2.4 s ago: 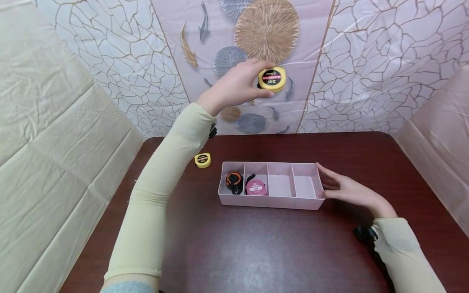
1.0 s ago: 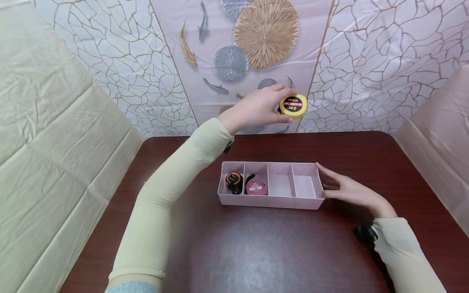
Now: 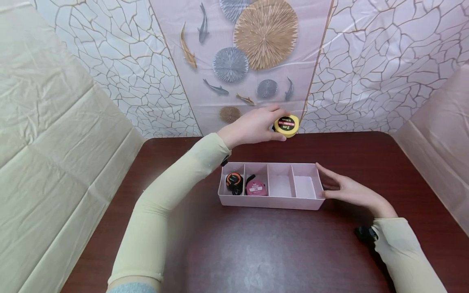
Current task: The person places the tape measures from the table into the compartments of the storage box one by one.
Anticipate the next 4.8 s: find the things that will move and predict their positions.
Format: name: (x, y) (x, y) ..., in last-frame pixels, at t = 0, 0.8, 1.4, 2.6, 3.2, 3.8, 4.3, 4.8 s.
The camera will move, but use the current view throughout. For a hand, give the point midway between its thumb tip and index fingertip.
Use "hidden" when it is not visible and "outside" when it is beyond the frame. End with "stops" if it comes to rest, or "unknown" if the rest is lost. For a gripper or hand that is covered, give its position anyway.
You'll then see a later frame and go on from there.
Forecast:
yellow tape measure: (287, 125) (284, 136) (284, 142) (282, 156) (281, 162) (282, 168) (284, 172) (284, 176)
left hand: (292, 127) (290, 138) (290, 144) (287, 158) (286, 163) (287, 170) (289, 173) (290, 177)

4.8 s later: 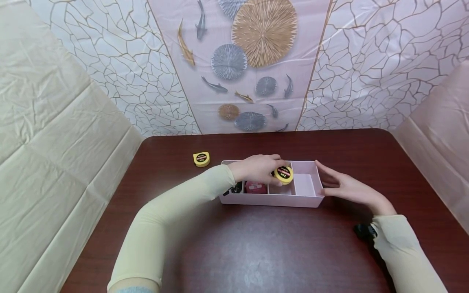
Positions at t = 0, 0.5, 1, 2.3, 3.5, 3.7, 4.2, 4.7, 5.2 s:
yellow tape measure: (284, 173) (281, 182) stops
left hand: (289, 175) (289, 178) (288, 176) (291, 163) (276, 150) (271, 148) (258, 144) (239, 143) (226, 144)

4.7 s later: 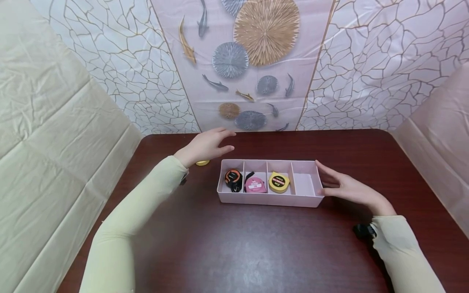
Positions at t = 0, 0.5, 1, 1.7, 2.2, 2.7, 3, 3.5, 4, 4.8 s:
yellow tape measure: (202, 162) (202, 162) (202, 162) (202, 162) (200, 160) (201, 159) (201, 159) (201, 158) (201, 158) (202, 142)
left hand: (239, 141) (226, 143) (218, 146) (210, 149) (209, 151) (211, 158) (210, 157) (210, 157) (210, 157) (212, 142)

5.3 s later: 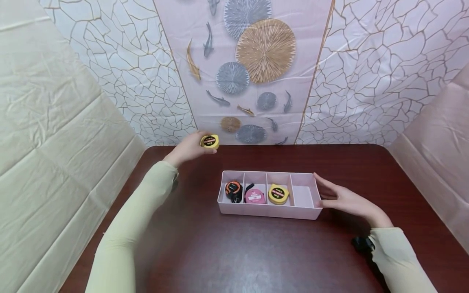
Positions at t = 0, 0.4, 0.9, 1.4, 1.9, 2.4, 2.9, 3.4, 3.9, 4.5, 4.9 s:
yellow tape measure: (210, 142) (216, 135) (232, 129) (248, 123) (266, 121) (284, 119) (297, 127) (306, 148) (312, 165) (311, 177) (309, 182)
left hand: (220, 144) (226, 137) (241, 129) (258, 126) (276, 123) (293, 121) (306, 130) (315, 149) (319, 165) (319, 177) (317, 184)

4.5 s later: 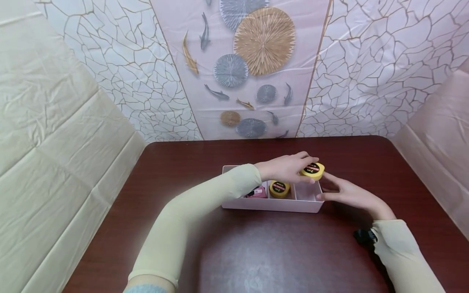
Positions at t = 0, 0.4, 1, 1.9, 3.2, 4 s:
yellow tape measure: (312, 170) (310, 176) (308, 181) (305, 192) stops
left hand: (320, 170) (318, 177) (317, 182) (314, 183) (260, 163) (233, 168)

